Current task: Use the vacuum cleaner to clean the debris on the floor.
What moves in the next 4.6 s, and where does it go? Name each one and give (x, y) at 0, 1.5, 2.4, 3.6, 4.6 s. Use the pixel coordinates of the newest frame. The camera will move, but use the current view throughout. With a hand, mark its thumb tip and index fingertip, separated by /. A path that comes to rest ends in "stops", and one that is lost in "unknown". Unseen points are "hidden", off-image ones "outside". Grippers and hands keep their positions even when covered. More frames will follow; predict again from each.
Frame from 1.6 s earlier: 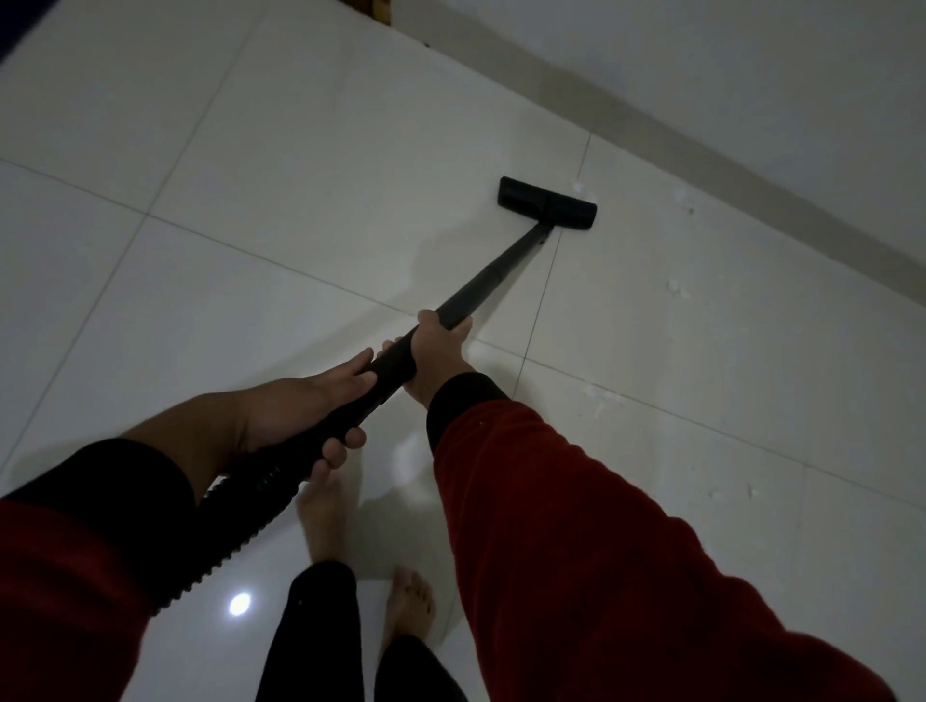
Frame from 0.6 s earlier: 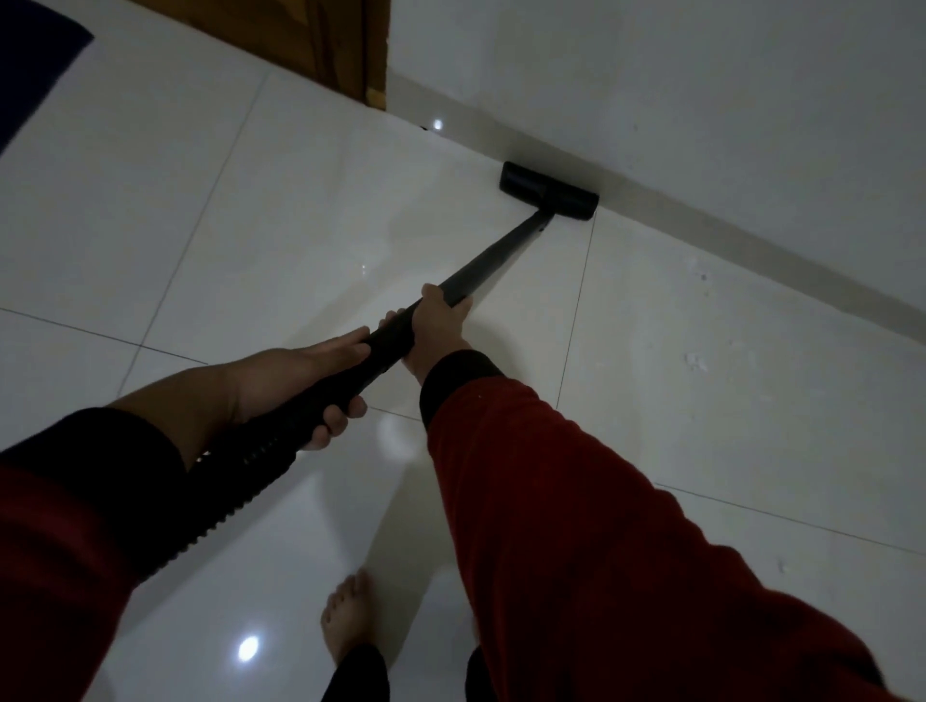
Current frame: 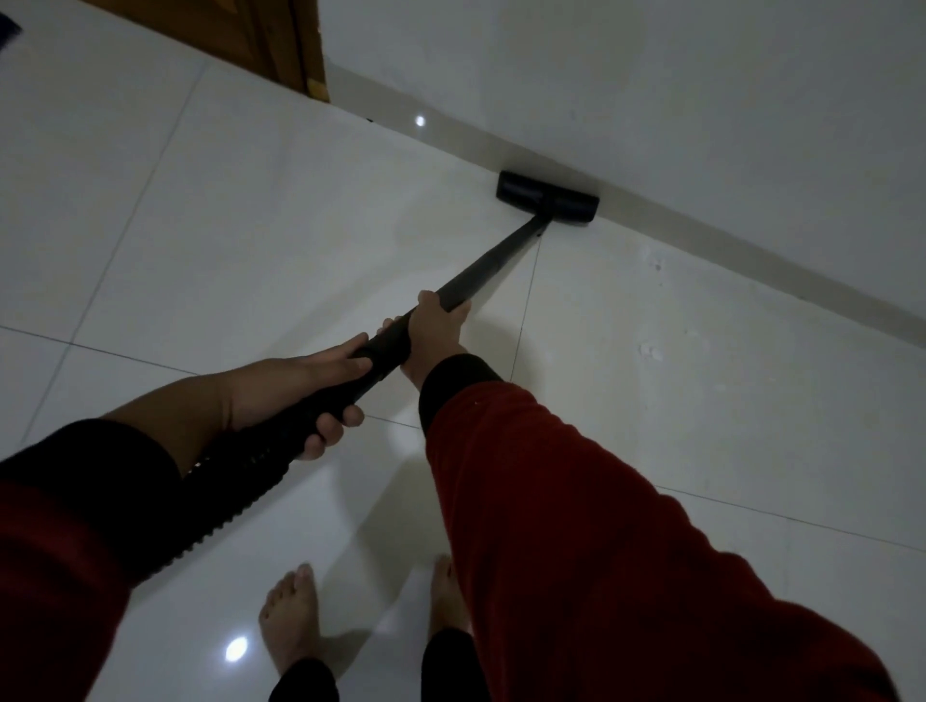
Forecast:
black vacuum wand with floor nozzle and hose: (450, 295) (538, 683) outside outside outside
left hand: (374, 356)/(388, 328) outside outside outside outside
right hand: (418, 301)/(463, 299) (490, 651)/(535, 611) outside outside outside

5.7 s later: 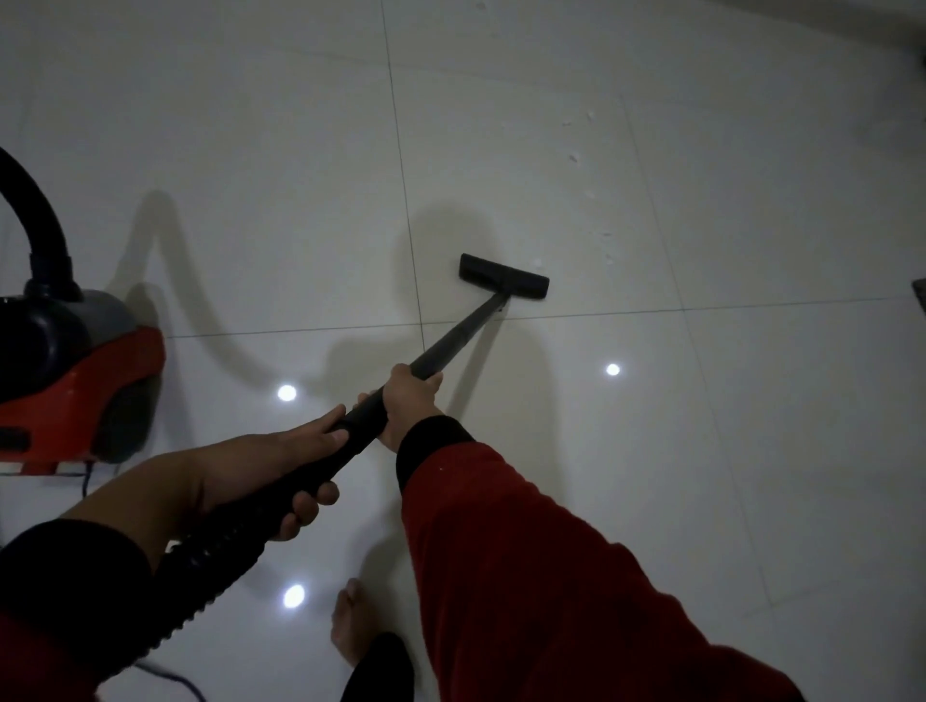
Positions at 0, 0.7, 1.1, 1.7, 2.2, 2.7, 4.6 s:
black vacuum wand with floor nozzle and hose: (427, 365) (478, 296) (504, 200) (499, 109) (478, 21) outside outside
left hand: (351, 426)/(364, 398) (441, 335)/(443, 325) (496, 217)/(487, 213) (486, 125)/(492, 113) (461, 23)/(466, 12) outside outside
right hand: (393, 370)/(436, 368) (433, 321)/(472, 318) (466, 227)/(491, 230) (465, 140)/(487, 148) (450, 54)/(470, 68) outside/(471, 5) outside

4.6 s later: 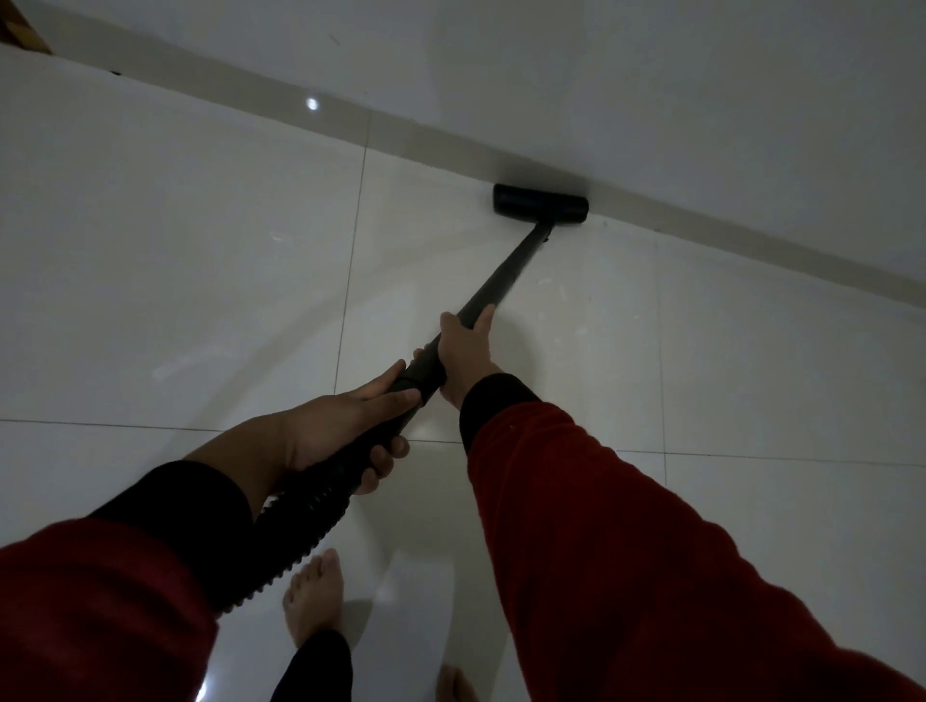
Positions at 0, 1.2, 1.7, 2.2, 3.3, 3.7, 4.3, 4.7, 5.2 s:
black vacuum wand with floor nozzle and hose: (467, 316) (576, 628) (553, 700) outside outside outside outside outside outside
left hand: (413, 379)/(422, 358) outside/(543, 700) outside outside outside outside outside outside outside
right hand: (440, 319)/(487, 306) (522, 613)/(563, 553) (499, 681)/(549, 612) outside outside outside outside outside outside

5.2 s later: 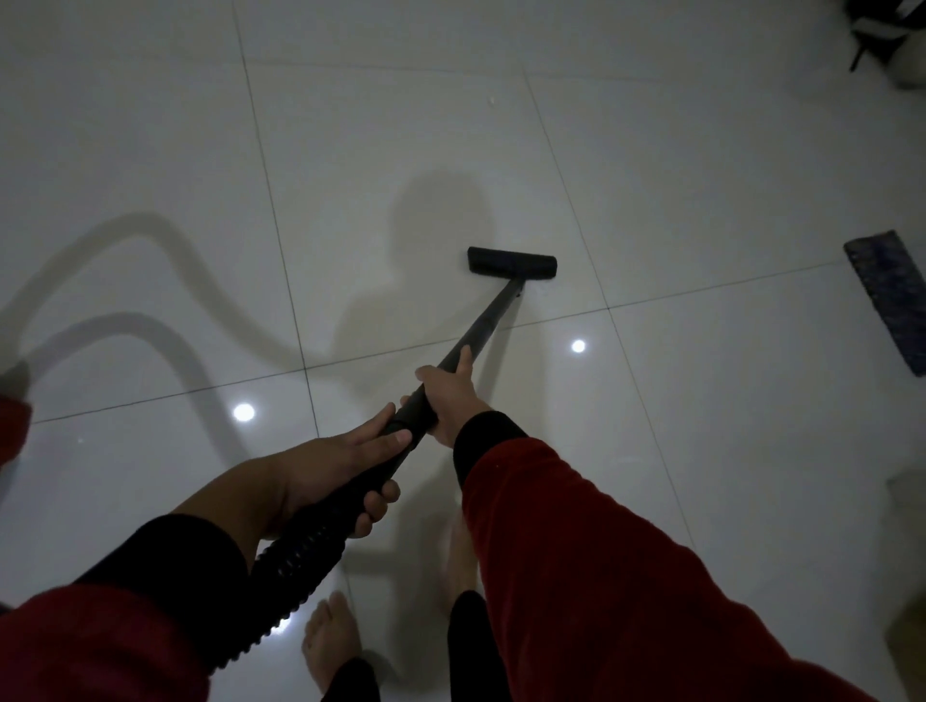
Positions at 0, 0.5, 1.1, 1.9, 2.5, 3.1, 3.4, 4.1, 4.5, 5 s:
black vacuum wand with floor nozzle and hose: (451, 362) (441, 406) (479, 379) (502, 177) (420, 1) outside outside outside outside (80, 55)
left hand: (414, 434)/(411, 399) (373, 497)/(378, 441) (437, 442)/(429, 406) (491, 192)/(479, 189) outside/(390, 6) outside outside outside outside unknown
right hand: (416, 375)/(463, 346) (392, 413)/(453, 384) (439, 386)/(494, 370) (465, 197)/(503, 191) (393, 21)/(438, 32) outside outside outside outside (20, 48)/(103, 52)

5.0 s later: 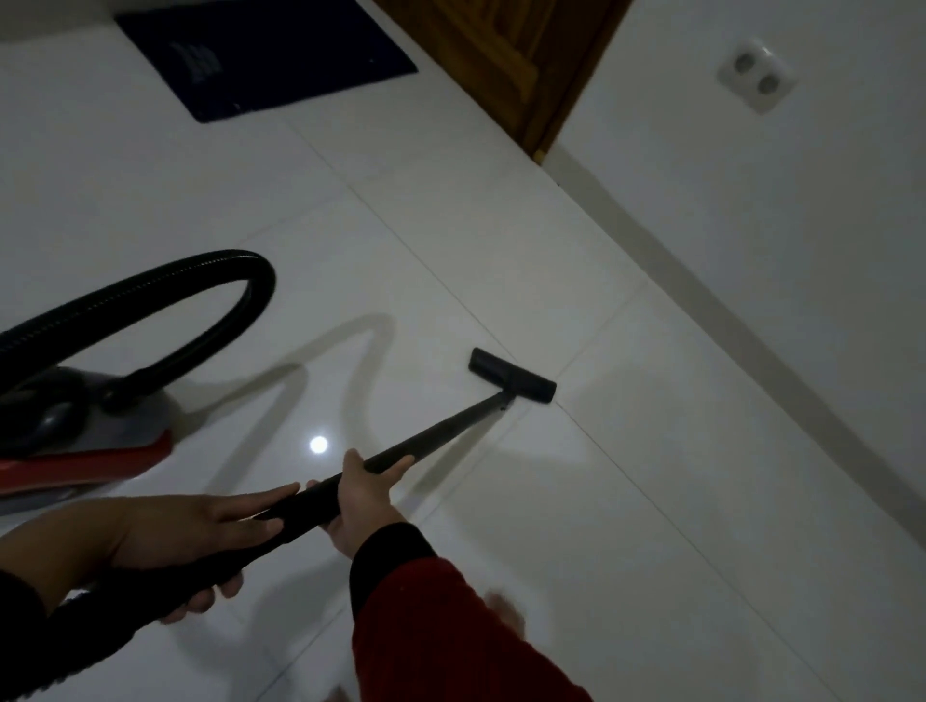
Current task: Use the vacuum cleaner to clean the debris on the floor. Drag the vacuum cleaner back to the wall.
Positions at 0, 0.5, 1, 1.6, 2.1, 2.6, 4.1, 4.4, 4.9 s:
black vacuum wand with floor nozzle and hose: (383, 462) (242, 359) (167, 235) (30, 271) (45, 319) (27, 331) (25, 332) (25, 334) (18, 324)
red and black canister vacuum cleaner: (69, 434) (69, 434) (69, 434) (69, 434) (69, 434) (69, 434) (69, 434) (24, 405) (31, 390)
right hand: (347, 448)/(408, 455) (212, 351)/(289, 359) (102, 261)/(105, 228) outside (4, 339)/outside outside outside outside outside

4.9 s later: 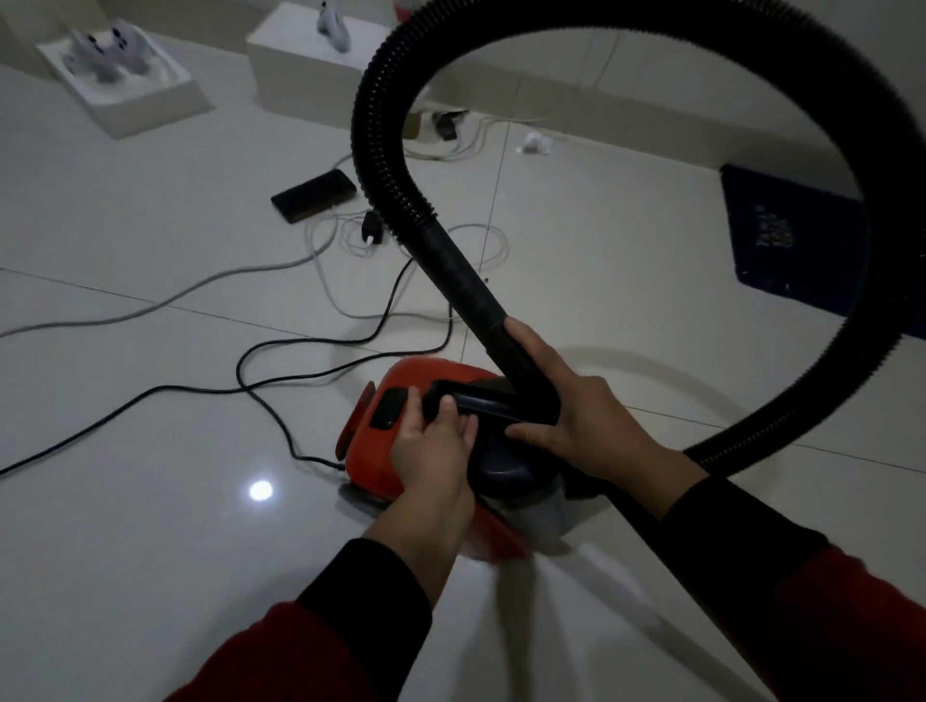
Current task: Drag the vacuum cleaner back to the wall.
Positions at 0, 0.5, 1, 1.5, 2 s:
black vacuum wand with floor nozzle and hose: (574, 446) outside outside outside (885, 64)
red and black canister vacuum cleaner: (460, 460) (765, 314) (800, 58) (766, 31) (772, 142)
left hand: (453, 398)/(417, 385) (841, 108)/(706, 145) outside outside (800, 95)/(762, 112)
right hand: (510, 431)/(508, 319) outside outside outside (834, 92)/(822, 35)

